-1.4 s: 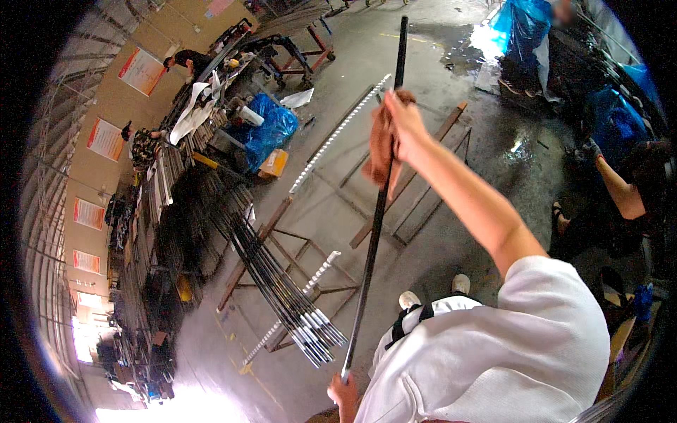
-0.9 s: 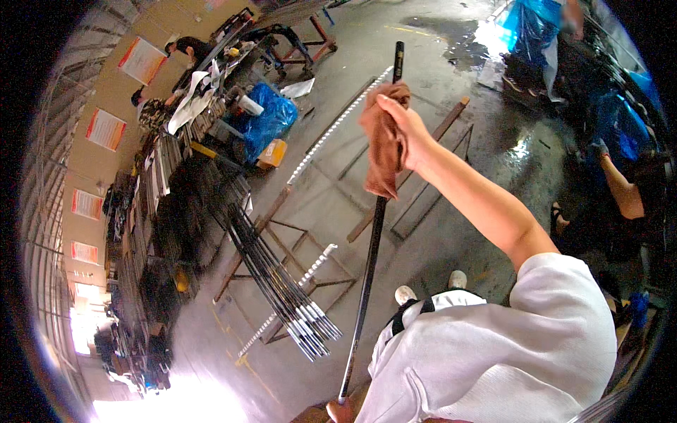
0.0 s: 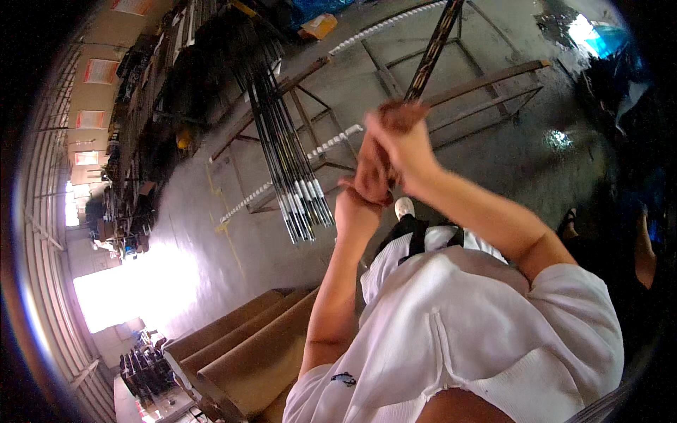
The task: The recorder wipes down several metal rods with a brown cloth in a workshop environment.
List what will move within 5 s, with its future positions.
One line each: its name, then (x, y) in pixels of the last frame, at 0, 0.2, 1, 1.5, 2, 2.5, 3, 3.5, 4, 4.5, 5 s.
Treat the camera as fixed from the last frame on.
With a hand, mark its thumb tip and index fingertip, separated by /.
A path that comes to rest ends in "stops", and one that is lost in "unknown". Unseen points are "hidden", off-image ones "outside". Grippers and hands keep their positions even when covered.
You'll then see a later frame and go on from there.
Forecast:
brown cloth: (381, 148) (465, 27) (372, 167) (424, 220) (429, 224) (440, 212) (439, 218) (437, 217) (507, 241) (569, 113) (419, 114)
black rod with white end: (429, 58) (411, 125) (248, 123) (277, 143) (285, 133) (292, 137) (292, 137) hidden hidden hidden hidden
black rod with white end: hidden hidden hidden hidden hidden hidden hidden (552, 78) (504, 93) (492, 34) (448, 28)
left hand: (378, 189)/(369, 187) (352, 237)/(347, 239) (338, 185)/(347, 172) (307, 166)/(305, 174) (321, 172)/(312, 174) (307, 180)/(297, 173) (304, 187)/(299, 176) (383, 177)/(378, 169) (546, 145)/(548, 148) (504, 106)/(499, 94) (414, 173)/(399, 141)
right hand: (374, 110)/(383, 115) outside (359, 189)/(364, 181) (417, 215)/(424, 213) (427, 219)/(429, 219) (439, 206)/(441, 202) (442, 214)/(442, 211) (448, 226)/(441, 211) (513, 255)/(514, 219) (558, 146)/(551, 131) (428, 67)/(421, 72)

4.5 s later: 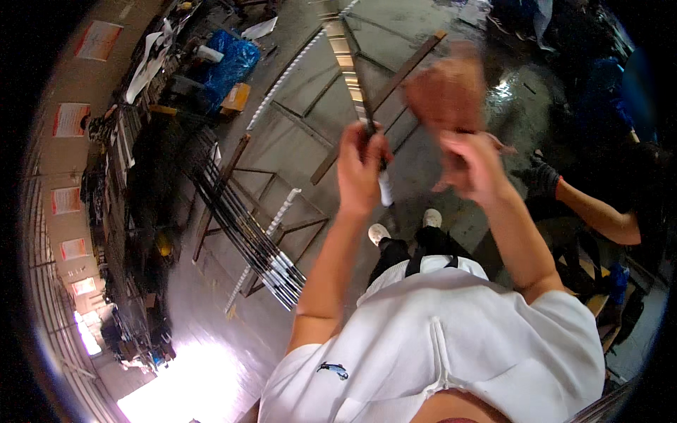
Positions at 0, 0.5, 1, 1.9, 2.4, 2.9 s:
brown cloth: (449, 104) (288, 207) (310, 102) (346, 15) (274, 246) (305, 257)
black rod with white end: (346, 63) (296, 93) (318, 153) (324, 179) (255, 148) (176, 281)
left hand: (379, 138)/(371, 126) (333, 233)/(310, 211) (319, 322)/(311, 320) (330, 352)/(328, 357) (327, 251)/(324, 248) (232, 276)/(241, 259)
right hand: (446, 150)/(439, 132) (272, 167)/(275, 167) (307, 33)/(302, 61) outside (248, 235)/(251, 226) (305, 272)/(303, 263)

